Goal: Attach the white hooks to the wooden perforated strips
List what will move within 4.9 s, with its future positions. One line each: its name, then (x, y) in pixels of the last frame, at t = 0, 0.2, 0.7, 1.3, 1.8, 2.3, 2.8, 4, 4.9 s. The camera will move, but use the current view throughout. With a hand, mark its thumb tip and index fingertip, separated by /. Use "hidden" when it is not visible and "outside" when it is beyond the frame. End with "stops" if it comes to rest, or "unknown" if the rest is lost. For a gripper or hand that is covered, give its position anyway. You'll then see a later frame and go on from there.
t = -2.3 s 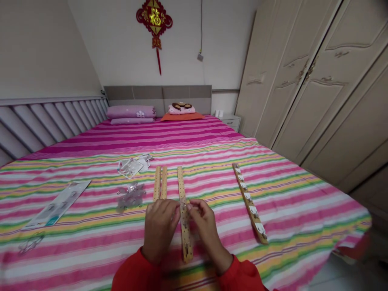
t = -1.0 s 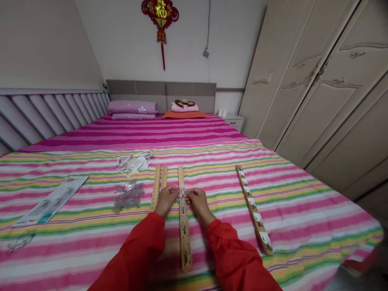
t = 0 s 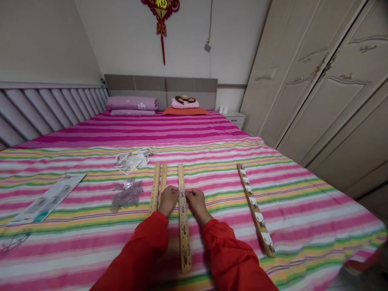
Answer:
perforated wooden strip with clear hooks: (184, 217) (184, 217) (184, 217) (183, 217) (184, 229) (186, 236) (186, 233) stops
clear adhesive hook: (182, 193) (182, 194) (182, 193) (181, 193) (182, 204) (183, 214) stops
clear adhesive hook: hidden hidden hidden hidden hidden hidden (126, 204) (132, 210) (171, 234)
left hand: (179, 191)/(179, 192) (179, 192)/(179, 189) (180, 194)/(183, 189) (180, 194)/(183, 189) (181, 206)/(183, 198) (181, 215)/(185, 206) (137, 209)/(140, 203) (134, 214)/(131, 210) (165, 229)/(174, 220)
right hand: (186, 192)/(184, 192) (185, 192)/(184, 190) (184, 192)/(180, 187) (184, 192)/(180, 189) (183, 203)/(178, 200) (184, 211)/(181, 206) (188, 211)/(188, 203) (191, 211)/(191, 205) (177, 229)/(172, 224)

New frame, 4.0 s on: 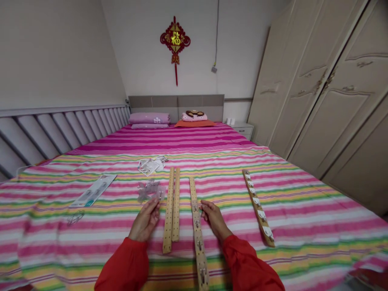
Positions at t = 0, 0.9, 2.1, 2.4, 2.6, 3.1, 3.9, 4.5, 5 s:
clear adhesive hook: (157, 198) (188, 214) (194, 190) (194, 192) stops
left hand: (158, 202)/(156, 198) (183, 209)/(189, 205) (193, 190)/(191, 189) (193, 194)/(191, 192) (193, 194)/(191, 193) (191, 195)/(192, 194) (193, 195)/(196, 193) (185, 192)/(187, 188) (155, 199)/(156, 198)
right hand: (201, 205)/(201, 202) (191, 210)/(188, 207) (196, 189)/(196, 189) (195, 192)/(194, 191) (196, 194)/(194, 192) (196, 195)/(194, 193) (196, 196)/(192, 189) (197, 193)/(196, 188) (199, 193)/(197, 192)

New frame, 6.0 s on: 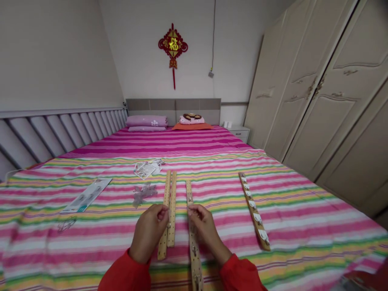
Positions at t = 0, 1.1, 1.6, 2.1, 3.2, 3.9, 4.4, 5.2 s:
clear adhesive hook: (165, 212) (184, 230) (188, 220) (189, 217) (189, 188) stops
left hand: (166, 212)/(168, 213) (185, 236)/(189, 219) (188, 221)/(181, 206) (188, 219)/(185, 215) (190, 186)/(188, 186) (189, 187)/(188, 187) (187, 189)/(186, 186) (189, 189)/(190, 187)
right hand: (188, 211)/(188, 208) (179, 251)/(180, 224) (193, 225)/(195, 215) (191, 224)/(193, 217) (192, 187)/(192, 188) (192, 189)/(191, 188) (192, 190)/(190, 189) (192, 189)/(188, 186)

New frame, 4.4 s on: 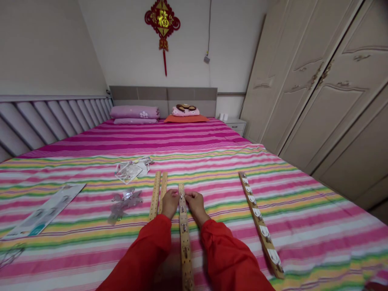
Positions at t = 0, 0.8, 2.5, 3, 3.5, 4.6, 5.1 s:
clear adhesive hook: hidden hidden hidden (115, 209) hidden (119, 215) (137, 221)
clear adhesive hook: hidden hidden hidden hidden hidden (117, 218) (132, 220)
left hand: (179, 194)/(179, 190) (182, 194)/(183, 191) (119, 219)/(124, 212) (117, 215)/(122, 212) unknown
right hand: (185, 196)/(183, 195) (185, 195)/(181, 190) (191, 214)/(186, 215) (191, 214)/(187, 216) (191, 214)/(187, 216) (187, 212)/(185, 215) (143, 228)/(145, 234)

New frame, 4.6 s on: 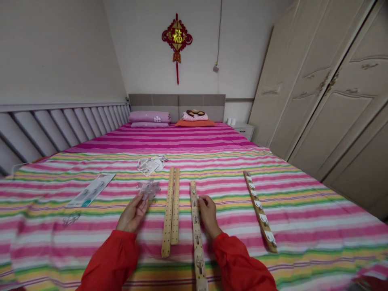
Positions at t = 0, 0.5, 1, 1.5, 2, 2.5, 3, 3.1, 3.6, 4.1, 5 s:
clear adhesive hook: (146, 194) (161, 199) (173, 207) (182, 203) (188, 204) (189, 201) (192, 186) (193, 183) (192, 179) (192, 183) (192, 184)
clear adhesive hook: (143, 199) (154, 200) (142, 199) (141, 203) stops
left hand: (142, 196)/(141, 193) (154, 200)/(151, 198) (144, 201)/(144, 192) (182, 208)/(180, 203) (187, 207)/(187, 203) (189, 199)/(188, 194) (192, 187)/(189, 186) (192, 182)/(190, 181) (191, 180)/(190, 180) (191, 182)/(190, 183) (190, 184)/(190, 184)
right hand: (198, 197)/(196, 199) (165, 203)/(167, 208) (173, 205)/(174, 209) (180, 205)/(182, 209) (190, 197)/(192, 203) (191, 201)/(191, 204) (194, 188)/(196, 191) (195, 183)/(196, 186) stops

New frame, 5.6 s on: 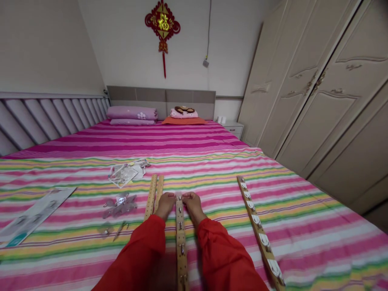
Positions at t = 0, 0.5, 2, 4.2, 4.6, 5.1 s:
perforated wooden strip with clear hooks: (181, 241) (181, 241) (180, 252) (244, 238) (250, 237) (253, 233)
clear adhesive hook: (179, 196) (180, 197) (178, 200) (260, 198) stops
right hand: (182, 198)/(184, 197) (182, 199)/(183, 195) (184, 195)/(185, 196) outside outside/(263, 290) outside

